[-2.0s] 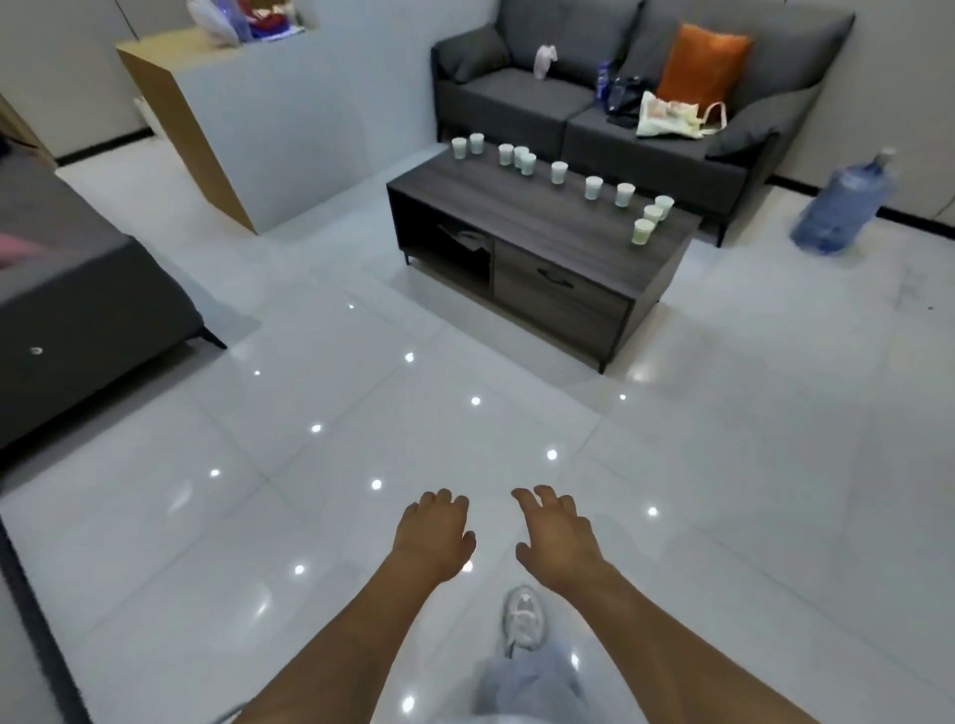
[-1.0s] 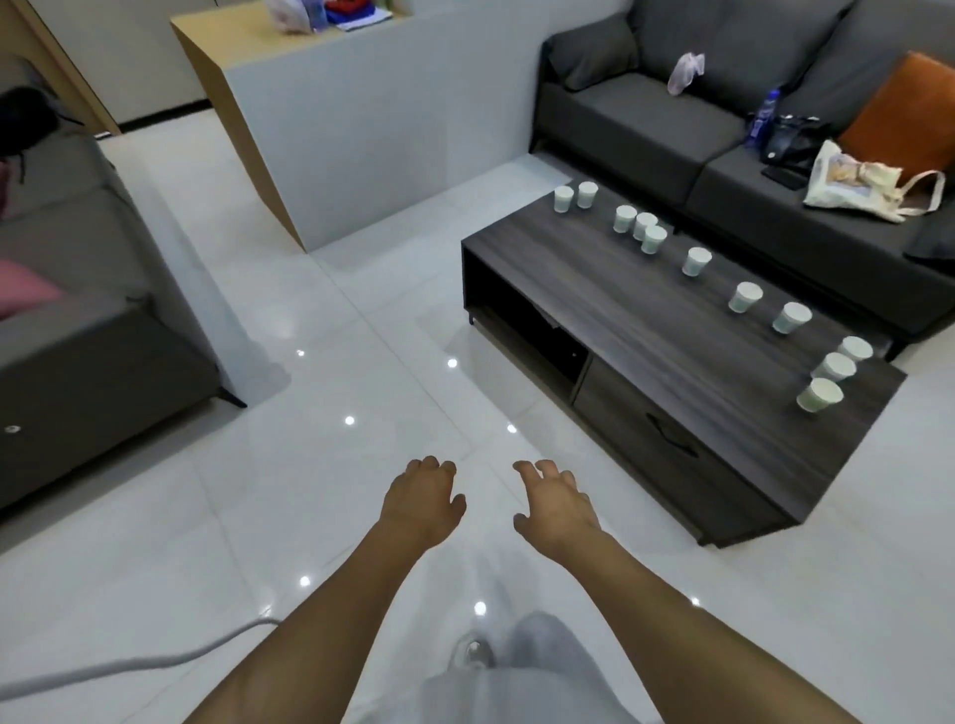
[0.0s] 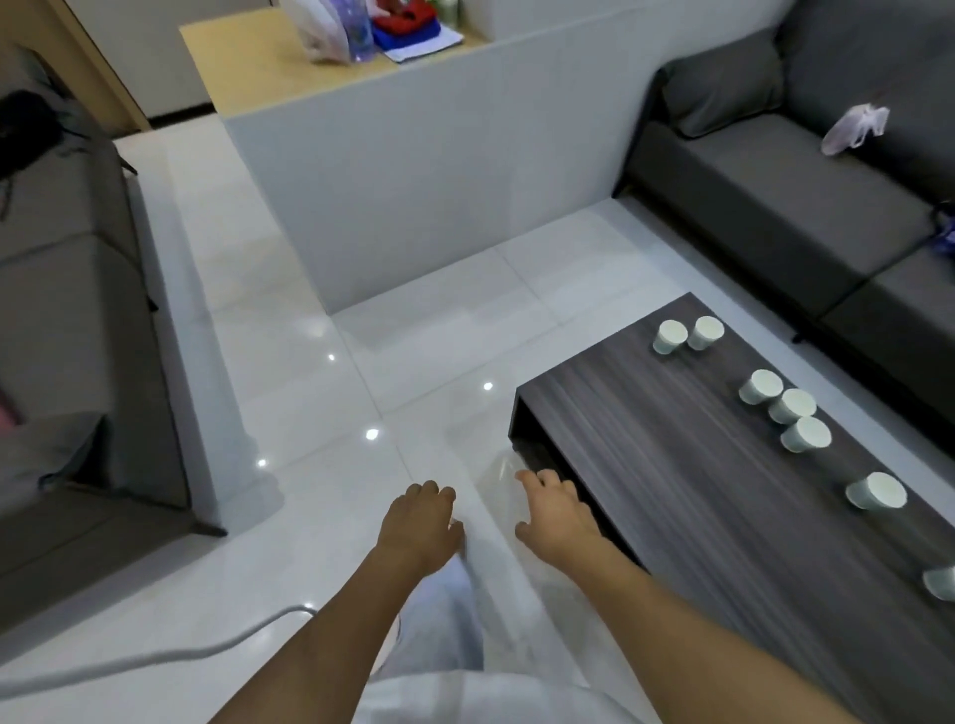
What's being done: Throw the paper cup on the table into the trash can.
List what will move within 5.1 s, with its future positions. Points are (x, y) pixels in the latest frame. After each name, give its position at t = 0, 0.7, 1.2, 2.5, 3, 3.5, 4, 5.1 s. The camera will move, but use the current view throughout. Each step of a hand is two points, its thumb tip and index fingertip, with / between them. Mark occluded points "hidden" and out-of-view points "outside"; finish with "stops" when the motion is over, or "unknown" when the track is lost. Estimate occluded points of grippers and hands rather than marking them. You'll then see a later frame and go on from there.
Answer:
white paper cup: (704, 333) (704, 333) (704, 333) (704, 333) (704, 333) (693, 329) (702, 290) (440, 383)
white paper cup: (668, 337) (668, 337) (668, 337) (668, 337) (668, 337) (665, 330) (661, 285) (399, 373)
left hand: (460, 514)/(449, 493) (444, 262)/(442, 257) (502, 186)/(502, 187) (699, 216)/(708, 227) (714, 305)/(738, 320) (684, 320)/(696, 344) (698, 281)/(702, 307) (441, 369)/(429, 400)
right hand: (519, 520)/(520, 470) (487, 292)/(494, 272) (526, 219)/(541, 212) (673, 247)/(682, 269) (682, 309)/(691, 339) (664, 319)/(677, 343) (666, 275)/(667, 301) (409, 358)/(392, 392)

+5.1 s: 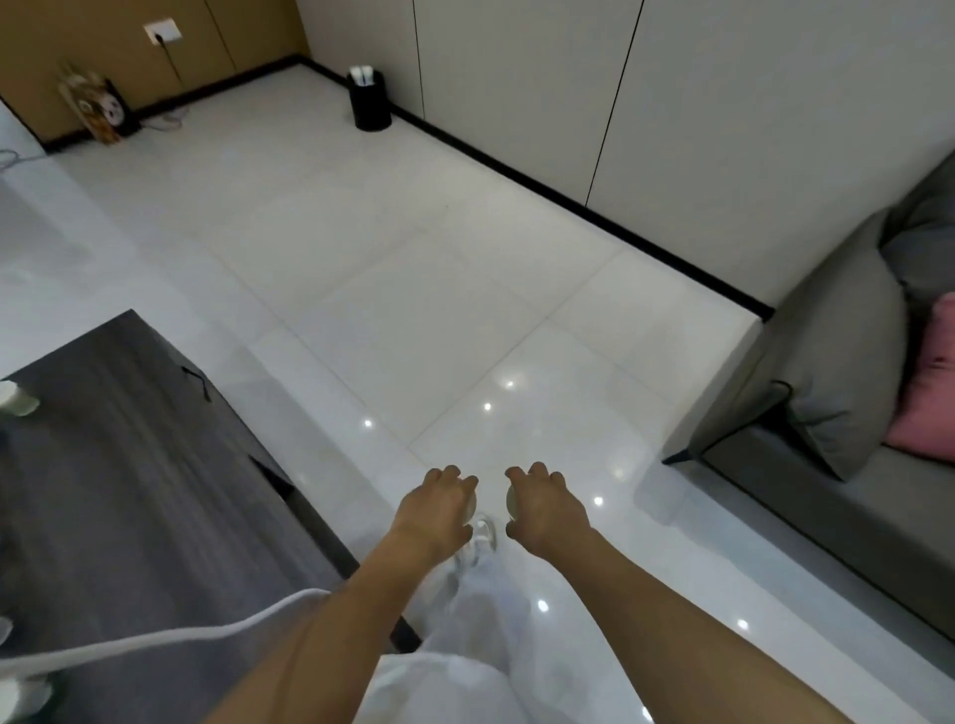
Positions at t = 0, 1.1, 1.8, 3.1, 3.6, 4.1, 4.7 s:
white paper cup: (466, 503) (413, 118) (381, 27) outside outside (339, 11) (353, 57)
white paper cup: (515, 500) (447, 125) (412, 30) outside outside (356, 19) (363, 66)
left hand: (469, 519)/(471, 479) (417, 132)/(413, 120) (386, 40)/(383, 34) outside outside (346, 22)/(339, 22) (359, 66)/(355, 66)
right hand: (510, 518)/(511, 473) (445, 136)/(443, 124) (411, 38)/(411, 32) outside outside (357, 26)/(357, 25) (364, 72)/(364, 71)

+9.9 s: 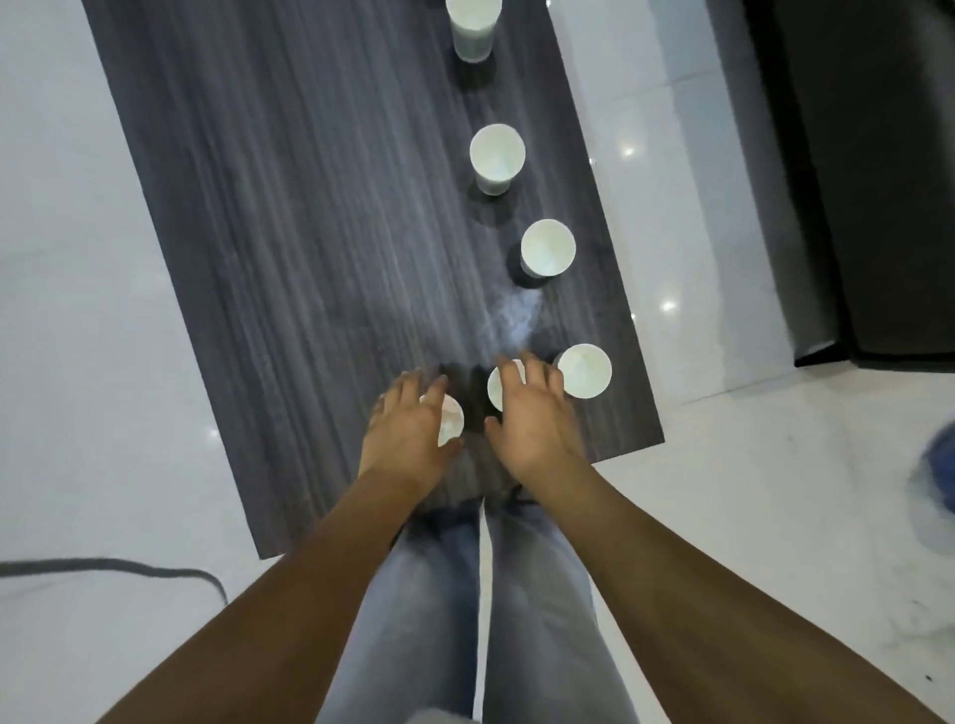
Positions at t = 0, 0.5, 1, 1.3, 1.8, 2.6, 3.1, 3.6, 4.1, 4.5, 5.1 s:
white paper cup: (443, 418) (433, 435) (345, 571) outside outside outside outside outside outside outside outside
white paper cup: (507, 385) (494, 415) (399, 526) (234, 722) outside outside outside outside outside outside outside
left hand: (460, 434)/(442, 373) (441, 448)/(432, 399) (366, 590)/(317, 524) outside outside outside outside outside outside outside outside
right hand: (489, 413)/(503, 355) (496, 435)/(481, 388) (407, 561)/(366, 502) outside/(184, 690) outside outside outside outside outside outside outside

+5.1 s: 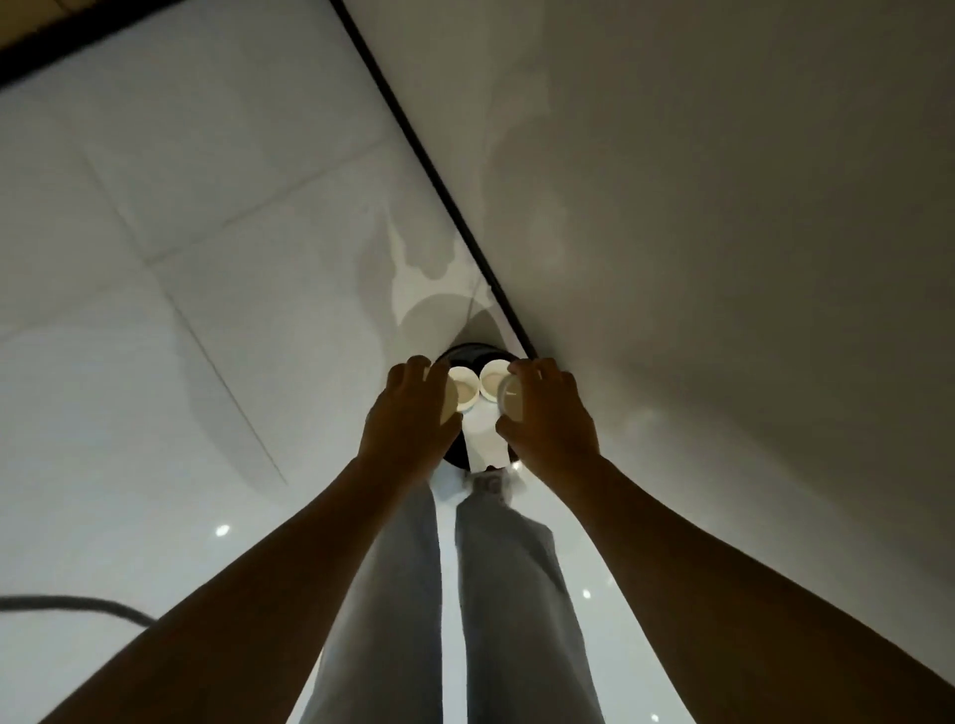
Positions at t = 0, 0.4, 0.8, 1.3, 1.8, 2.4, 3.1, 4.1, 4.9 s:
white paper cup: (445, 399) (464, 384) (475, 385) (473, 392) (463, 391) (463, 391) hidden hidden hidden
white paper cup: (510, 397) (492, 381) (499, 391) (494, 393) (502, 381) (502, 381) hidden hidden hidden
left hand: (462, 403)/(445, 354) (473, 396)/(462, 358) (487, 395)/(475, 359) (479, 420)/(469, 385) (435, 441)/(421, 393) outside outside outside outside
right hand: (497, 414)/(511, 364) (490, 399)/(495, 360) (491, 405)/(497, 365) (483, 408)/(488, 364) (466, 429)/(462, 373) outside outside outside outside

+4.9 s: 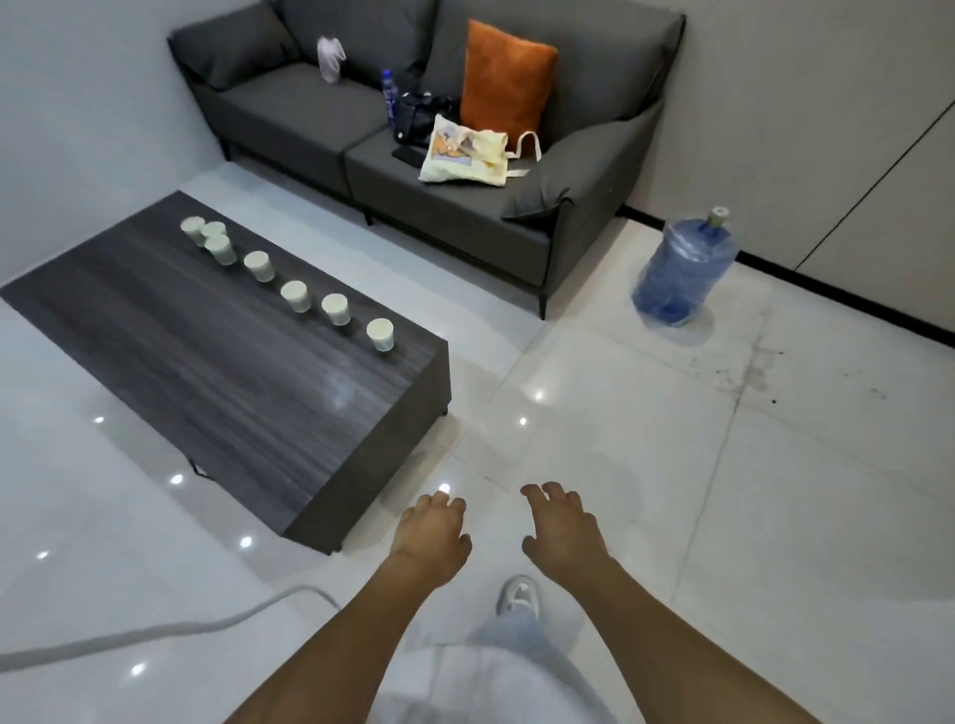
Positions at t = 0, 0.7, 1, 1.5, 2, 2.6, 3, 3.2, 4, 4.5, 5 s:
white paper cup: (380, 334) (380, 334) (380, 334) (380, 334) (380, 334) (380, 342) (375, 325) (379, 314) (451, 584) outside outside
white paper cup: (336, 309) (336, 309) (336, 309) (336, 309) (336, 309) (358, 320) (368, 301) (362, 292) (398, 538) outside outside
left hand: (468, 527)/(462, 500) (433, 343)/(424, 333) (392, 290)/(384, 284) (376, 272)/(361, 278) (374, 302)/(354, 307) (387, 335)/(367, 335) (378, 311)/(359, 321) (386, 298)/(361, 311) (455, 557)/(437, 603) outside outside
right hand: (534, 532)/(524, 483) (476, 327)/(462, 308) (427, 270)/(412, 256) (379, 237)/(360, 237) (344, 278)/(323, 281) (368, 315)/(343, 323) (375, 294)/(354, 308) (371, 283)/(351, 299) (407, 521)/(388, 579) outside outside

